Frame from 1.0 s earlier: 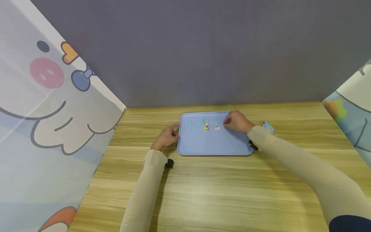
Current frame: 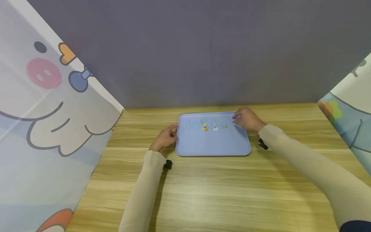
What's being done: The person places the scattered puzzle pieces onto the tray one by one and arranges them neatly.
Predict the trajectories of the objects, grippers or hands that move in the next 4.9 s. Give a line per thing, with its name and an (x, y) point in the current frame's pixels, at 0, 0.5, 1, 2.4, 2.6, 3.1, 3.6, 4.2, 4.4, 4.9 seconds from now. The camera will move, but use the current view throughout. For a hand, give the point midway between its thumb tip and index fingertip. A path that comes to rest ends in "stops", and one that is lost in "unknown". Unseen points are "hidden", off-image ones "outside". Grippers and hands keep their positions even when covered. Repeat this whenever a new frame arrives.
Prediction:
light blue puzzle piece with red tip: (262, 124) (263, 124) (263, 124) (263, 127) (263, 125) (256, 124) (245, 124) (233, 125) stops
right hand: (236, 120) (251, 118) (260, 126) (266, 129) (266, 127) (259, 126) (246, 126) (235, 126) stops

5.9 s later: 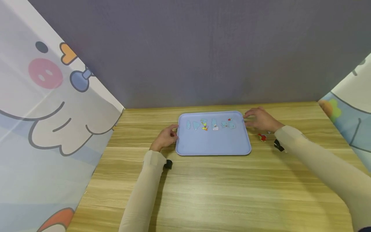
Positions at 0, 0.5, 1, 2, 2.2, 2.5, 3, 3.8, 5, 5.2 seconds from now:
rounded light blue puzzle piece: (264, 125) (264, 125) (265, 127) (265, 128) (265, 127) (265, 128) (265, 127) (248, 121) (213, 128) (209, 129)
right hand: (247, 122) (259, 126) (267, 129) (269, 130) (269, 130) (269, 130) (268, 130) (250, 124) (213, 131) (209, 134)

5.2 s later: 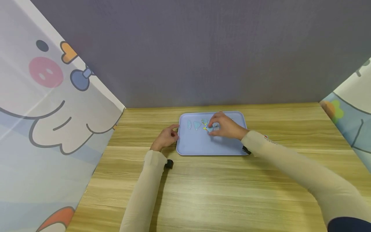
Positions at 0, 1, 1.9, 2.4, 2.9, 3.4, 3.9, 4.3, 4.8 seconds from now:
rounded light blue puzzle piece: (210, 130) (189, 138) stops
right hand: (210, 134) (188, 143) (192, 141) (204, 133) (227, 133) (246, 133) (261, 137) (264, 141) (263, 140)

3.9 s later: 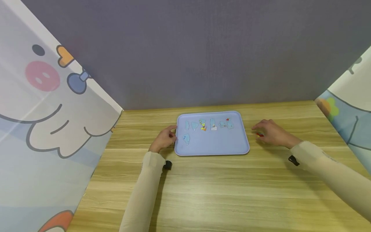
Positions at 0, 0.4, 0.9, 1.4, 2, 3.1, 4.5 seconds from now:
red and yellow puzzle piece: (261, 135) (261, 137) (260, 136) (259, 136) (258, 131) (233, 126) (195, 138)
right hand: (258, 136) (261, 139) (260, 139) (259, 139) (259, 134) (233, 128) (195, 141)

